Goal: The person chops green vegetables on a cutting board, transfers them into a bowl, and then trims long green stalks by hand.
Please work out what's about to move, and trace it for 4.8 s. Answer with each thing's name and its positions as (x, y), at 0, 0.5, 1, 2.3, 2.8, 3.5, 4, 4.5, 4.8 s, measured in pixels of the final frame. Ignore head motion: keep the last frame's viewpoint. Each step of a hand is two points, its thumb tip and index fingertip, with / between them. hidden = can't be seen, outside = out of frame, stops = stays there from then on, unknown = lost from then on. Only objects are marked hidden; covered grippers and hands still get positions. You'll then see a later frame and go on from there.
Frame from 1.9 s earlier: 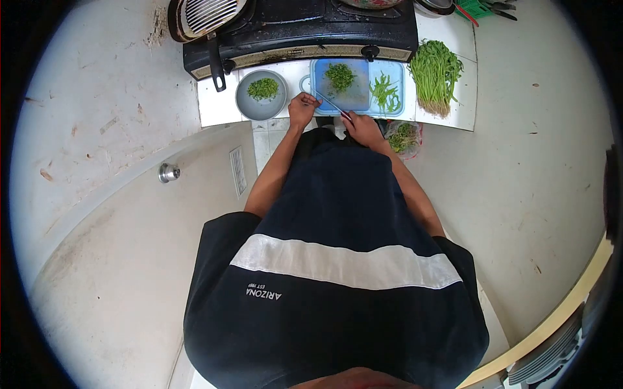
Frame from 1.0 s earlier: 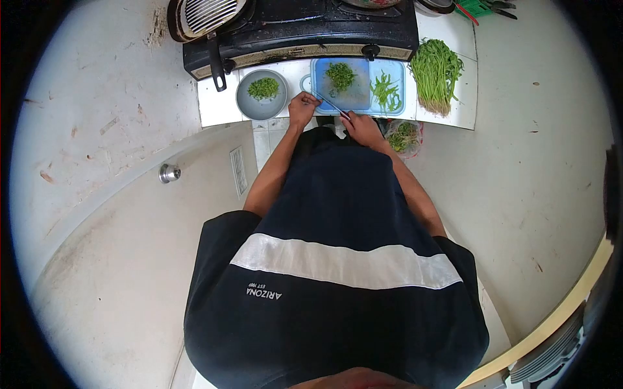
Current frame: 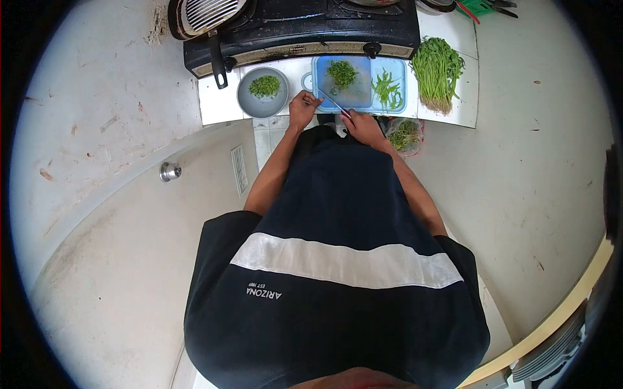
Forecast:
red-handled kitchen knife: (337, 104) (333, 105) (334, 108) (377, 109) (417, 127) (424, 121) (421, 124) (421, 125) (428, 108)
narrow green leaf: hidden hidden hidden hidden hidden hidden hidden (387, 92) (392, 77)
left hand: (323, 99)/(313, 101) (322, 100)/(313, 101) (321, 102)/(312, 105) (345, 90)/(349, 80) (375, 96)/(384, 96) (379, 97)/(382, 99) (369, 98)/(372, 99) (374, 97)/(377, 97) (398, 75)/(397, 75)
right hand: (342, 117)/(350, 115) (341, 118)/(348, 113) (342, 119)/(350, 116) (381, 124)/(388, 128) (414, 135)/(416, 141) (420, 133)/(421, 138) (419, 136)/(420, 140) (418, 137)/(418, 143) (420, 119)/(416, 127)

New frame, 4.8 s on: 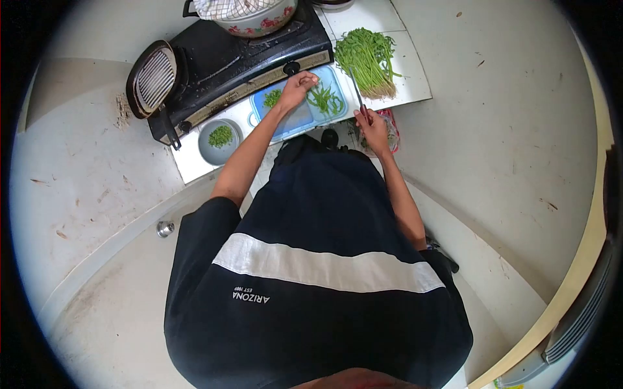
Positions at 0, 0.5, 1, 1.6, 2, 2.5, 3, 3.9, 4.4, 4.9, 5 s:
red-handled kitchen knife: (359, 98) (319, 61) (293, 74) (284, 85) (286, 80) (285, 62) (270, 88) (288, 125) stops
narrow green leaf: (314, 86) (300, 83) (273, 94) (269, 108) (272, 105) (273, 93) (274, 109) (269, 125) stops
left hand: (318, 81)/(319, 81) (302, 83)/(302, 74) (271, 94)/(272, 88) (268, 108)/(270, 103) (269, 104)/(273, 100) (252, 101)/(252, 94) (271, 114)/(272, 113) (271, 127)/(271, 124) (273, 131)/(274, 125) stops
right hand: (355, 112)/(357, 122) (305, 86)/(308, 84) (278, 93)/(281, 91) (272, 108)/(273, 108) (274, 103)/(276, 103) (282, 85)/(286, 86) (275, 104)/(281, 103) (299, 131)/(307, 128) stops

